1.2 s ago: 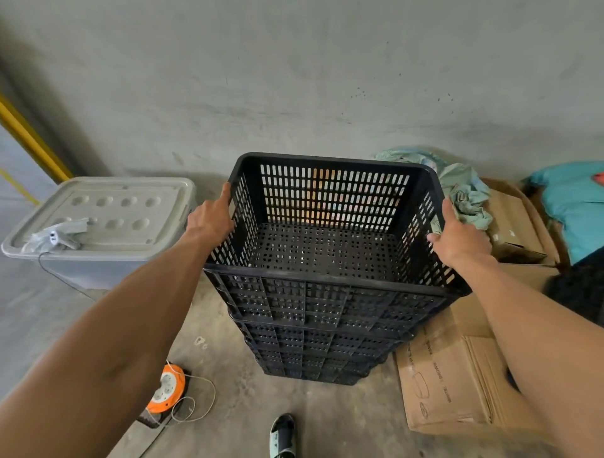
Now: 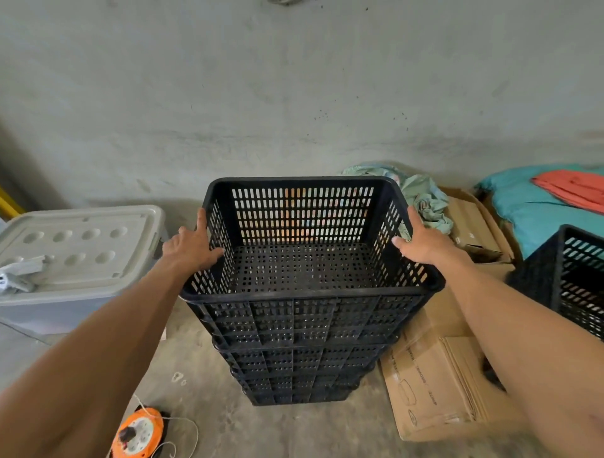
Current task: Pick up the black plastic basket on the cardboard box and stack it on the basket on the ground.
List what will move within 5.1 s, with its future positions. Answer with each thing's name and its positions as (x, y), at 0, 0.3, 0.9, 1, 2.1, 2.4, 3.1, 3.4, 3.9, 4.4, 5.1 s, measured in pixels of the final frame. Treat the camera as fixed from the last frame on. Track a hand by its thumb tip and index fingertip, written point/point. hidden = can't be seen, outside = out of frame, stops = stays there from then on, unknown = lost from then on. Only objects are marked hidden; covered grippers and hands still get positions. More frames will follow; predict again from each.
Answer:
black plastic basket: (568, 280) (568, 280) (568, 280) (568, 280) (568, 280) (568, 280) outside outside outside outside outside
left hand: (223, 249)/(201, 208) (234, 212)/(200, 184) (235, 235)/(209, 204) (234, 238)/(210, 206) (495, 223)/(484, 193) (592, 282)/(580, 254) (567, 308)/(561, 265) (534, 319)/(511, 274) (503, 288)/(480, 250) (560, 339)/(522, 332) (497, 258)/(498, 224)
right hand: (395, 239)/(411, 210) (401, 211)/(419, 189) (390, 231)/(412, 208) (390, 236)/(412, 211) outside outside outside outside outside outside outside

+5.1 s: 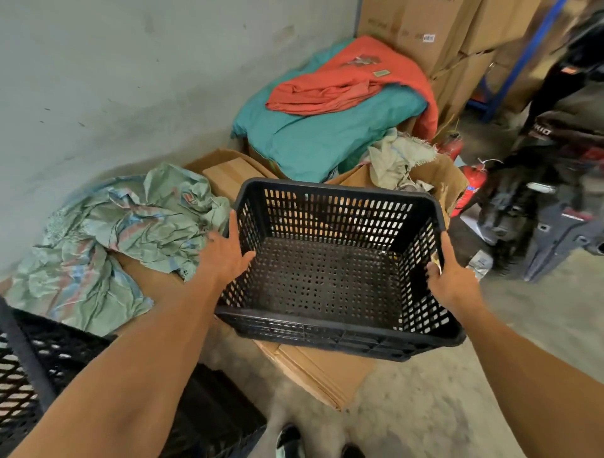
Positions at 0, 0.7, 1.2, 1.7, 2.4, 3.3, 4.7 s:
black plastic basket: (335, 269) (331, 267) (331, 252) (298, 178) outside outside outside
left hand: (255, 249)/(230, 211) (234, 252)/(228, 213) (217, 242)/(200, 199) (80, 179)/outside unknown
right hand: (435, 264)/(449, 233) (436, 260)/(447, 234) (450, 236)/(460, 200) (492, 125)/(521, 53) outside outside outside

